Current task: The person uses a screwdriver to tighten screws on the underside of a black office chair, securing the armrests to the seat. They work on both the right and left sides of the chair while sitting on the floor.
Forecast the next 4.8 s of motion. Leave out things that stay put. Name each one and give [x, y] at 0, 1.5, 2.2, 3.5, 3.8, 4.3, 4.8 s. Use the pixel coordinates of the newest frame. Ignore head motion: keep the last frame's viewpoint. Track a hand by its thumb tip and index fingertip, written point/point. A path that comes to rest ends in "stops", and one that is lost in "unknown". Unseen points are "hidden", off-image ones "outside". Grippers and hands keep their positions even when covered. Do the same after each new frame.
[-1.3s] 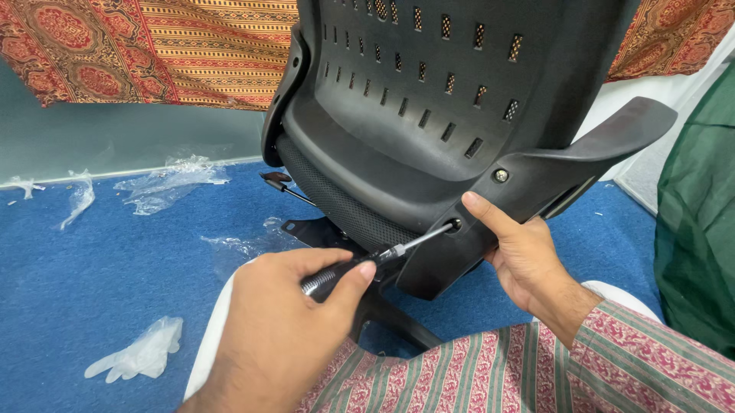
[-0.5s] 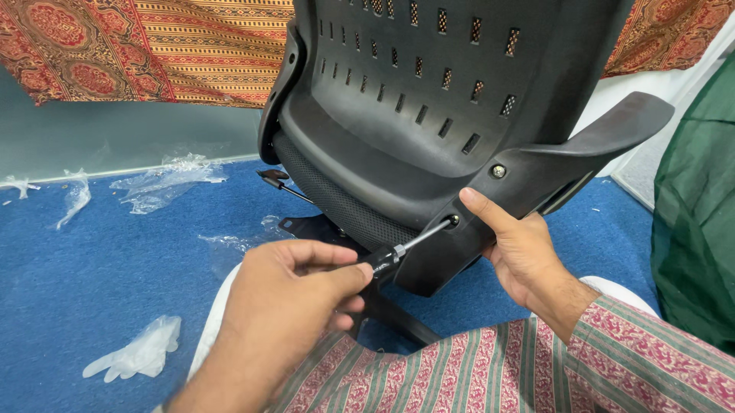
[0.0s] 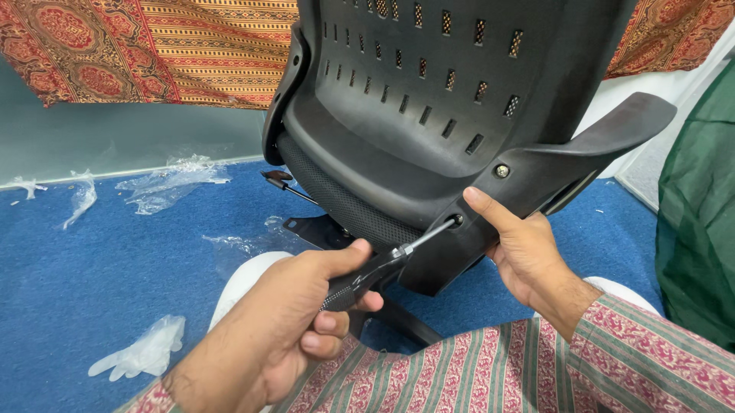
black-handled screwdriver: [381, 265] [375, 230] [374, 237] [382, 252] [379, 255] [374, 248] [390, 257]
left hand: [357, 248]/[361, 288] [365, 225]/[354, 222] [371, 252]/[360, 221] [365, 283]/[341, 269] [340, 242]/[340, 288] [361, 266]/[346, 250] [365, 261]/[349, 294]

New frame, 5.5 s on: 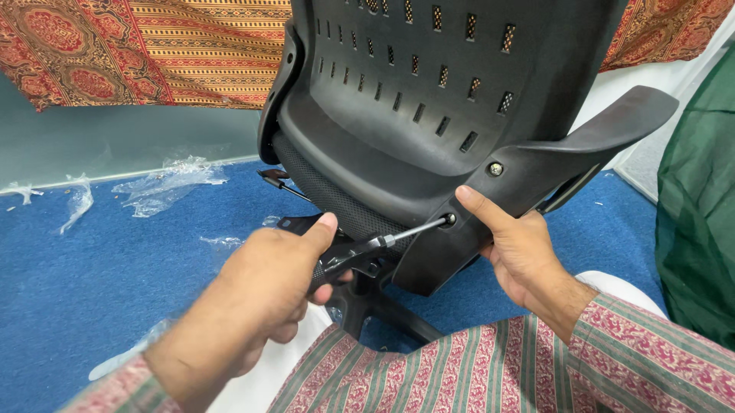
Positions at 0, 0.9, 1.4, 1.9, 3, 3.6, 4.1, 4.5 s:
black-handled screwdriver: [365, 249] [363, 253] [354, 254] [357, 250] [375, 225] [390, 213] [404, 191] [395, 189]
black office chair: [408, 140] [410, 139] [408, 140] [414, 140] [435, 150] [438, 147] [442, 138] [431, 147]
left hand: [325, 225]/[333, 284] [325, 232]/[343, 277] [343, 281]/[327, 274] [333, 258]/[322, 268] [360, 224]/[348, 239] [378, 216]/[367, 230] [396, 200]/[377, 196] [384, 204]/[376, 197]
right hand: [467, 193]/[469, 189] [468, 192]/[470, 188] [466, 193]/[471, 189] [473, 189]/[481, 182] [567, 194]/[558, 186] [560, 185]/[580, 167] [565, 177]/[623, 150] [547, 192]/[555, 170]

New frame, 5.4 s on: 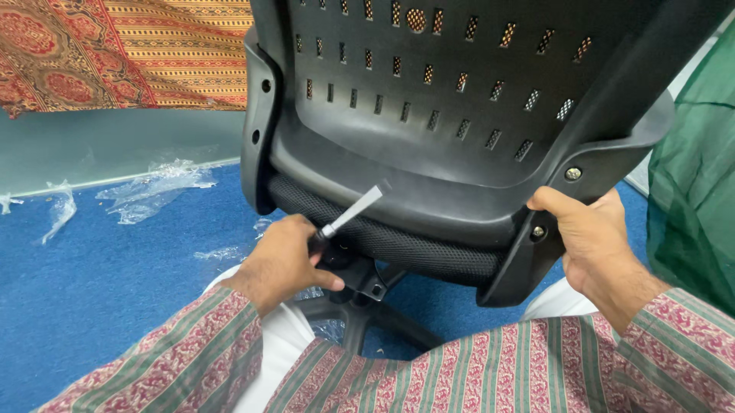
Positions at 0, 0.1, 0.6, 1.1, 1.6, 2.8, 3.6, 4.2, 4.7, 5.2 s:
black-handled screwdriver: [324, 235] [340, 257] [374, 276] [404, 241] [274, 130] [238, 126] [218, 145] [242, 167] [250, 185] [276, 202]
black office chair: [411, 158] [414, 161] [417, 161] [418, 142] [421, 140] [417, 130] [415, 147] [413, 141] [402, 143] [402, 141]
left hand: [337, 286]/[305, 263] [338, 301]/[312, 278] [362, 309]/[363, 285] [396, 275]/[391, 253] [302, 139]/[272, 146] [248, 105]/[264, 128] [232, 129]/[249, 150] [284, 149]/[276, 167] [296, 163]/[273, 181] [334, 180]/[293, 194]
right hand: [531, 201]/[545, 179] [532, 205]/[549, 182] [542, 197]/[550, 180] [544, 166]/[548, 150] [541, 162]/[541, 149] [549, 153]/[551, 139] [553, 156]/[562, 145] [524, 140]/[545, 138] [505, 148]/[535, 143] [449, 176]/[445, 141]

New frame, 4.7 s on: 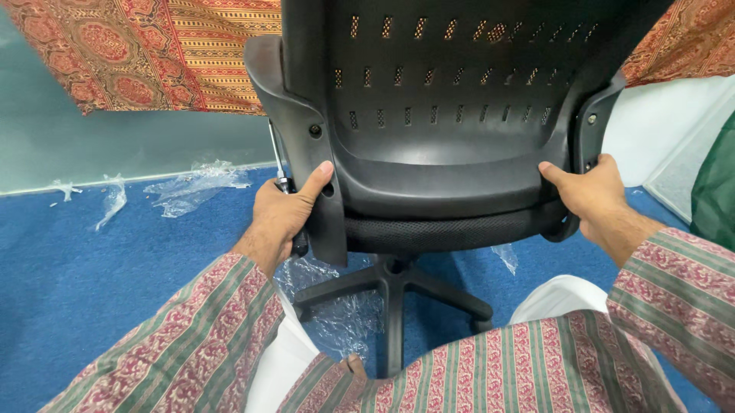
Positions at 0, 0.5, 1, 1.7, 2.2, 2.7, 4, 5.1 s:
black-handled screwdriver: [284, 185] [306, 204] [291, 202] [316, 191] [416, 176] [475, 167] [460, 187] [417, 190]
left hand: [329, 166]/[305, 182] [364, 187]/[324, 196] [344, 183]/[307, 194] [333, 187]/[344, 195] [361, 158]/[259, 132] [341, 161]/[330, 153] [372, 167]/[364, 160] [308, 135]/[348, 149]
right hand: [545, 165]/[579, 162] [483, 190]/[481, 155] [440, 230]/[472, 170] [452, 178]/[476, 155] [422, 212]/[406, 199] [450, 172]/[459, 204] [445, 199]/[460, 176] [421, 204]/[421, 174]

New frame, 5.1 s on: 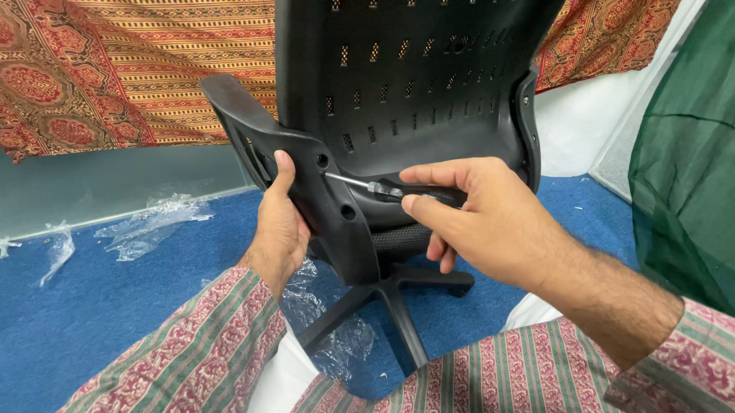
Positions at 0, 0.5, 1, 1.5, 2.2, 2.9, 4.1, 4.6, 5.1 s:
black-handled screwdriver: [397, 192] [391, 183] [383, 180] [378, 194] [373, 197] [386, 191] [387, 198] [368, 201] [375, 196]
left hand: [278, 152]/[318, 162] [278, 151]/[322, 166] [277, 152]/[320, 169] [277, 153]/[324, 168] [281, 144]/[309, 173] [299, 146]/[309, 162] [299, 147]/[299, 181] [268, 147]/[324, 174] [281, 144]/[307, 183]
right hand: [404, 204]/[398, 176] [396, 198]/[396, 174] [385, 192]/[387, 167] [402, 199]/[375, 189] [388, 179]/[382, 214] [400, 215]/[395, 176] [413, 180]/[402, 213] [370, 215]/[369, 191] [381, 210]/[387, 184]

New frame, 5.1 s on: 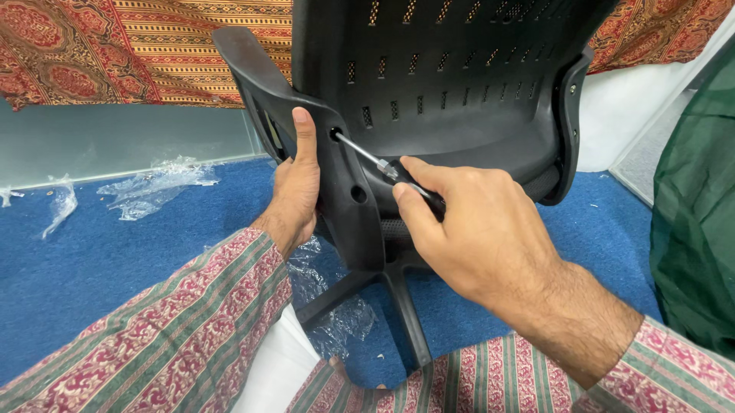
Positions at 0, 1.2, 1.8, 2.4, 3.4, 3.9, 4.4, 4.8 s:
black-handled screwdriver: [397, 174] [389, 176] [397, 176] [407, 182] [411, 163] [412, 163] [411, 159] [414, 156]
left hand: [297, 113]/[319, 158] [303, 112]/[331, 154] [305, 112]/[326, 156] [305, 111]/[327, 151] [307, 111]/[337, 160] [304, 110]/[318, 154] [308, 112]/[339, 162] [309, 113]/[337, 164]
right hand: [405, 190]/[410, 163] [390, 179]/[393, 215] [400, 179]/[408, 158] [432, 160]/[413, 180] [409, 159]/[432, 121] [445, 165]/[424, 159] [429, 160]/[418, 155] [426, 165]/[420, 131]

